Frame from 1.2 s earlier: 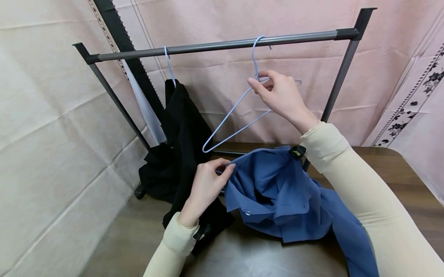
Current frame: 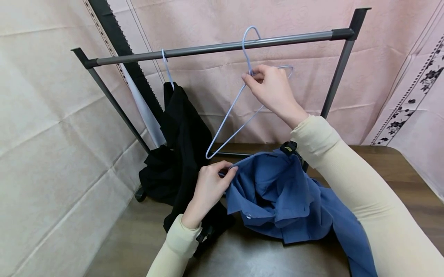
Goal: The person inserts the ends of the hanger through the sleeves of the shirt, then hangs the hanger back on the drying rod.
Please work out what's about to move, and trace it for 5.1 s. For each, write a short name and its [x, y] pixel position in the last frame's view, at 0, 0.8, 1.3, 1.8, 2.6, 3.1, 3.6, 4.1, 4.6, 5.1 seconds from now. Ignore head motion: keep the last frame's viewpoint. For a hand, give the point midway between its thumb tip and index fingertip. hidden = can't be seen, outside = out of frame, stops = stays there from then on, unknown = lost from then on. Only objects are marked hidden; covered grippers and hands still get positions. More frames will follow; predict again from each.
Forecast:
light blue wire hanger: [247, 82] [254, 92] [274, 87] [288, 88] [331, 95] [367, 118] [363, 143] [340, 156] [329, 164] [318, 170]
right hand: [243, 74] [248, 77] [260, 79] [275, 81] [321, 95] [354, 115] [354, 143] [340, 166] [335, 173] [317, 175]

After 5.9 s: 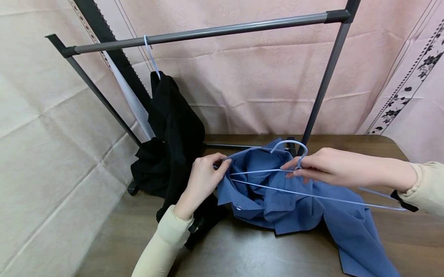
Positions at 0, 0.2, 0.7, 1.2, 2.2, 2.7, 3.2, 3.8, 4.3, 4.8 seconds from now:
light blue wire hanger: [291, 171] [291, 169] [286, 163] [284, 158] [287, 141] [296, 138] [299, 142] [284, 143] [303, 136] [311, 147]
blue collared shirt: [283, 193] [283, 193] [282, 192] [283, 190] [274, 180] [271, 179] [270, 178] [272, 180] [266, 179] [267, 187]
left hand: [228, 160] [229, 160] [231, 160] [232, 156] [227, 130] [218, 127] [214, 125] [232, 126] [250, 107] [271, 126]
right hand: [288, 174] [288, 173] [286, 168] [283, 162] [285, 147] [298, 147] [303, 151] [284, 148] [299, 138] [306, 147]

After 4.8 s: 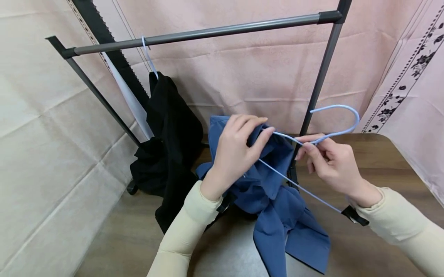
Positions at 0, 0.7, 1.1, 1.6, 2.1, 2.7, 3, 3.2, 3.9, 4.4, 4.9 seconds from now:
light blue wire hanger: [304, 144] [319, 147] [334, 144] [335, 149] [322, 155] [317, 152] [314, 156] [312, 158] [292, 152] [283, 153] [274, 149]
blue collared shirt: [262, 183] [257, 175] [262, 171] [246, 164] [242, 167] [244, 172] [244, 176] [243, 181] [241, 187] [239, 190] [236, 191]
left hand: [266, 124] [221, 127] [233, 140] [209, 123] [205, 128] [204, 118] [231, 122] [238, 141] [247, 150] [261, 158] [251, 154]
right hand: [299, 144] [316, 145] [329, 140] [331, 147] [317, 153] [312, 151] [309, 156] [308, 158] [288, 156] [279, 156] [284, 156]

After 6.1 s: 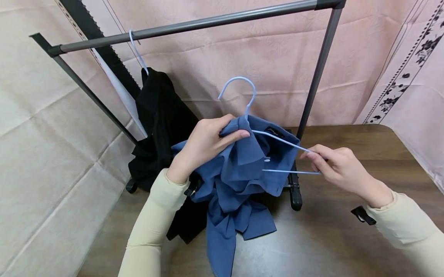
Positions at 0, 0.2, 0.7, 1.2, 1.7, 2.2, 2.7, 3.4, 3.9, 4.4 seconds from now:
light blue wire hanger: [251, 130] [251, 130] [250, 130] [249, 129] [247, 130] [241, 126] [247, 116] [246, 117] [245, 117] [244, 107]
blue collared shirt: [232, 175] [232, 175] [232, 176] [232, 176] [231, 177] [231, 173] [237, 168] stops
left hand: [239, 135] [238, 134] [237, 134] [236, 134] [235, 133] [230, 130] [217, 128] [215, 128] [213, 126] [206, 120]
right hand: [305, 158] [313, 149] [312, 134] [284, 160] [279, 156] [291, 149] [320, 141] [328, 140] [338, 139] [335, 149]

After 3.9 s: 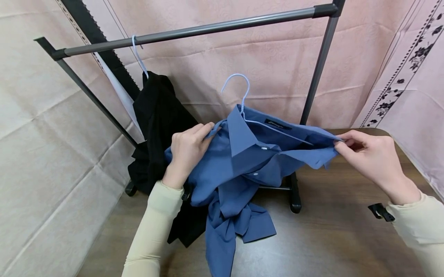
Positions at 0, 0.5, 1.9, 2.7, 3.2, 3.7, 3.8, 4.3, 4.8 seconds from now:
light blue wire hanger: [246, 120] [244, 110] [272, 137] [262, 126] [250, 125] [253, 129] [253, 129] [259, 133] [269, 139]
blue collared shirt: [237, 170] [239, 167] [254, 186] [252, 182] [249, 181] [251, 183] [251, 183] [254, 184] [257, 185]
left hand: [214, 128] [208, 122] [243, 142] [232, 137] [223, 138] [225, 141] [225, 141] [229, 144] [238, 146]
right hand: [336, 142] [333, 151] [273, 158] [283, 153] [311, 148] [314, 135] [314, 137] [310, 144] [299, 148]

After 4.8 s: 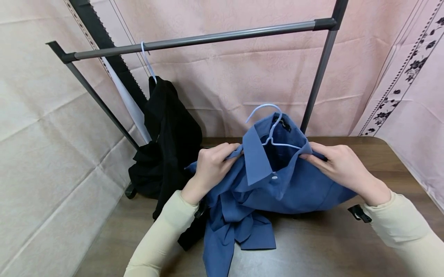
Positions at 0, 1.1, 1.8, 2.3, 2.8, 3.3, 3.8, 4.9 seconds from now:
light blue wire hanger: [271, 143] [290, 137] [294, 137] [293, 137] [279, 140] [268, 141] [253, 134] [264, 130]
blue collared shirt: [258, 189] [253, 185] [248, 184] [248, 184] [248, 184] [247, 184] [245, 181] [247, 186]
left hand: [240, 150] [227, 146] [206, 146] [208, 151] [229, 152] [230, 153] [219, 145] [197, 147]
right hand: [299, 153] [310, 149] [316, 149] [314, 148] [302, 150] [291, 152] [309, 150] [339, 156]

